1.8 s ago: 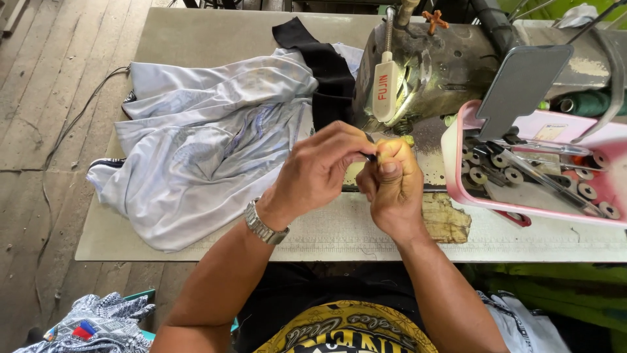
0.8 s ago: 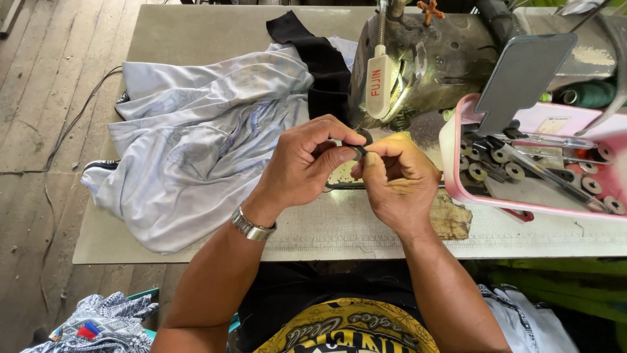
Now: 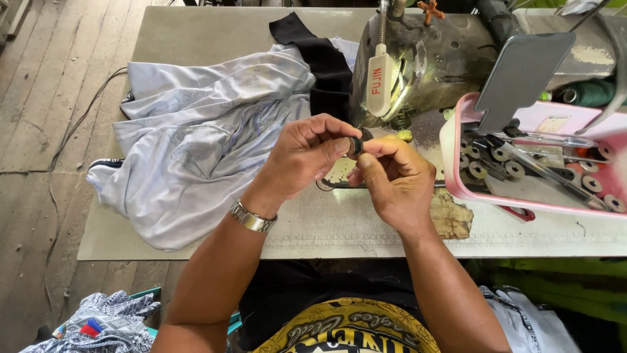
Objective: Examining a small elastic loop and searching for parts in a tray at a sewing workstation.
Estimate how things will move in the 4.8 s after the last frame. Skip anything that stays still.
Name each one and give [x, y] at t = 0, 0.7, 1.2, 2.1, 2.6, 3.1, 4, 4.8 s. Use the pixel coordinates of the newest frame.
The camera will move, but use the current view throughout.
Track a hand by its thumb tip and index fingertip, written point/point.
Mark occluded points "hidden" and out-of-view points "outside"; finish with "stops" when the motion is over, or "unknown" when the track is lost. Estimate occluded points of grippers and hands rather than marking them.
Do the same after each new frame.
metal bobbin with black thread: [355, 146] [355, 142] [356, 141] [360, 141] [364, 138] [360, 134] [358, 145] [359, 141]
left hand: [346, 145]/[352, 135] [347, 137]/[351, 137] [346, 134]/[352, 135] [350, 142]/[354, 132] [353, 141]/[354, 130] [348, 134]/[350, 119] [356, 147]/[358, 139] [354, 146]/[352, 140]
right hand: [361, 156]/[360, 150] [364, 149]/[362, 144] [364, 145]/[365, 136] [372, 144]/[369, 134] [376, 143]/[377, 129] [360, 154]/[361, 137] [358, 154]/[368, 136] [362, 154]/[369, 147]

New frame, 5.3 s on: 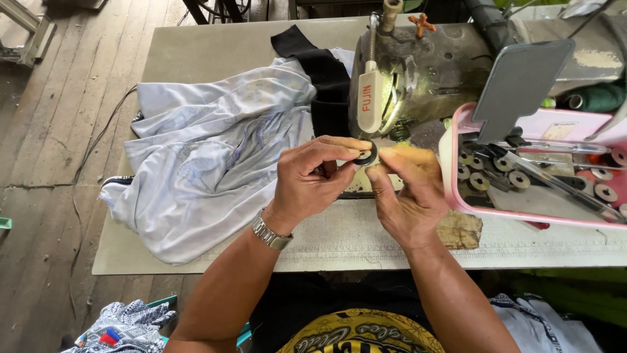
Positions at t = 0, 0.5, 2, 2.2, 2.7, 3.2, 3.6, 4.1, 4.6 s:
metal bobbin with black thread: [365, 155] [365, 157] [374, 178] [375, 177] [377, 176] [374, 172] [371, 170] [370, 172] [371, 179]
left hand: [359, 160]/[356, 159] [360, 158]/[367, 154] [381, 179]/[379, 171] [380, 179]/[379, 169] [376, 176]/[383, 167] [371, 167]/[380, 161] [368, 166]/[379, 158] [364, 167]/[384, 158] [366, 174]/[376, 172]
right hand: [372, 168]/[380, 157] [363, 163]/[366, 160] [393, 179]/[384, 182] [398, 172]/[391, 172] [377, 183]/[384, 170] [383, 169]/[383, 171] [378, 174]/[381, 164] [382, 169]/[379, 173] [382, 177]/[382, 181]

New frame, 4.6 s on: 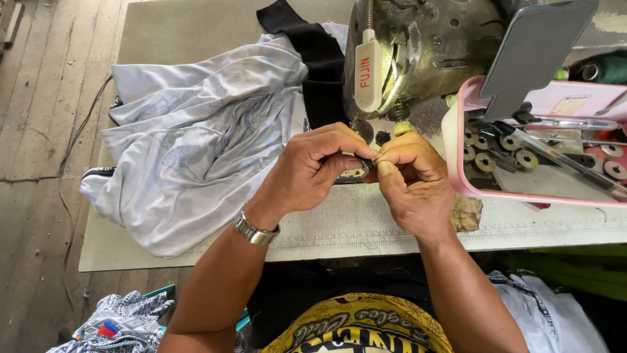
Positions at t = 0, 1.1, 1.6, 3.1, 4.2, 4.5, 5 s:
metal bobbin with black thread: [367, 164] [354, 152] [348, 146] [345, 150] [326, 131] [318, 161] [312, 190]
left hand: [363, 159]/[373, 156] [352, 157]/[361, 138] [342, 149]/[351, 130] [349, 158]/[357, 139] [325, 138]/[330, 117] [319, 168]/[319, 145] [318, 196]/[305, 178]
right hand: [379, 161]/[379, 166] [393, 164]/[391, 166] [403, 161]/[378, 149] [428, 177]/[434, 147] [421, 182]/[419, 143] [431, 182]/[430, 145] [332, 210]/[326, 170]

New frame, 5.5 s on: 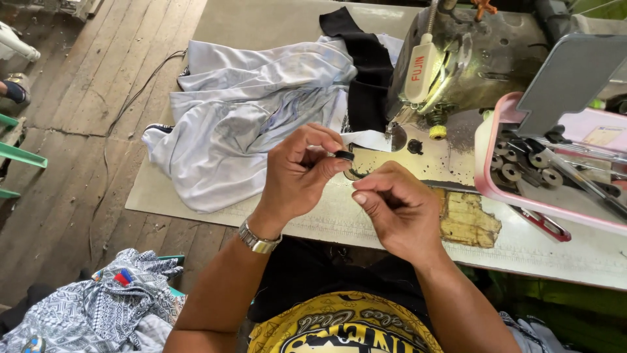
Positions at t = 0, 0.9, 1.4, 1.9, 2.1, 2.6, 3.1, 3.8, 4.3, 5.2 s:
metal bobbin with black thread: [344, 156] [338, 187] [334, 177] [312, 163] [311, 164] [321, 169] [323, 180] [312, 172] [327, 160] hidden
red-handled thread snips: [542, 224] [542, 224] [542, 224] [542, 224] [542, 224] [542, 224] [542, 224] [542, 224] [542, 224] [430, 214]
left hand: [348, 161]/[335, 153] [332, 183]/[341, 171] [342, 188]/[339, 166] [314, 172]/[314, 153] [310, 168]/[317, 152] [321, 171]/[322, 160] [327, 191]/[330, 168] [318, 183]/[313, 168] [323, 157]/[336, 155] [353, 136]/[383, 157]
right hand: [358, 190]/[359, 176] [420, 200]/[393, 159] [379, 221]/[349, 153] [403, 211]/[393, 197] [417, 222]/[392, 191] [406, 241]/[383, 210] [408, 239]/[399, 152] [414, 285]/[402, 280] [431, 239]/[427, 201] [419, 225]/[423, 223]

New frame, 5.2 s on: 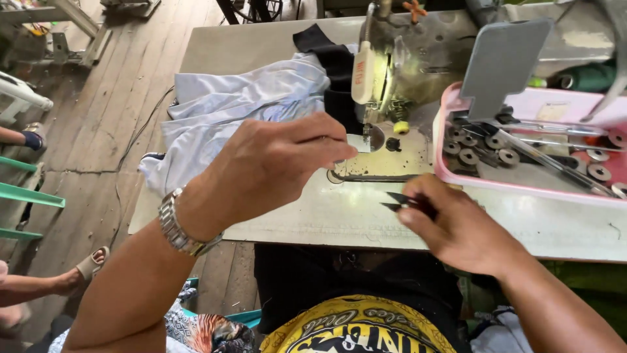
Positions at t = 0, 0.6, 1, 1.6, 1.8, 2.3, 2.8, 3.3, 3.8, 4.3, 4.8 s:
metal bobbin with black thread: hidden [322, 152] [341, 176] [341, 177] [328, 171] [325, 176] [330, 175] [328, 186] [319, 171] [276, 170] [242, 169]
red-handled thread snips: [409, 204] [428, 176] [439, 160] stops
left hand: [316, 137]/[345, 153] [314, 153]/[331, 145] [342, 183]/[346, 168] [343, 185]/[335, 168] [329, 182]/[328, 161] [323, 184]/[322, 167] [332, 186]/[328, 166] [325, 193]/[324, 175] [309, 182]/[313, 162] [265, 136]/[260, 114] [254, 106]/[251, 118]
right hand: [402, 216]/[407, 214] [418, 180]/[420, 169] [404, 184]/[405, 165] [351, 186]/[349, 185] [362, 182]/[358, 189] [395, 218]/[391, 225] [358, 216]/[352, 206] [386, 190]/[374, 193] [379, 232]/[370, 232] [219, 79]/[238, 100] [368, 23]/[375, 16]

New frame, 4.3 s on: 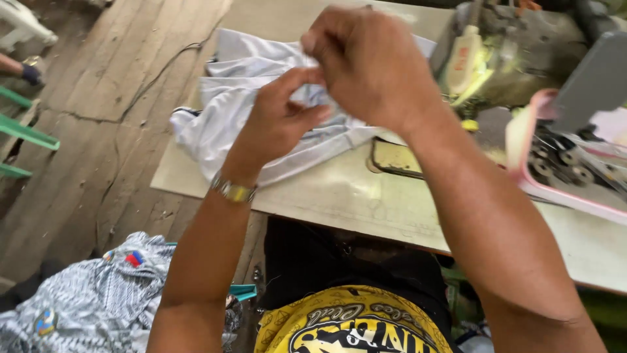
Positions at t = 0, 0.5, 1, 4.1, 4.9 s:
metal bobbin with black thread: [330, 147] [292, 140] [292, 101] [296, 132] [296, 158]
left hand: [331, 109]/[330, 85] [321, 76]/[315, 88] [319, 75]/[316, 82] [301, 104]/[300, 109] [344, 31]/[334, 63]
right hand: [313, 37]/[322, 64] [449, 12]/[459, 6] unknown

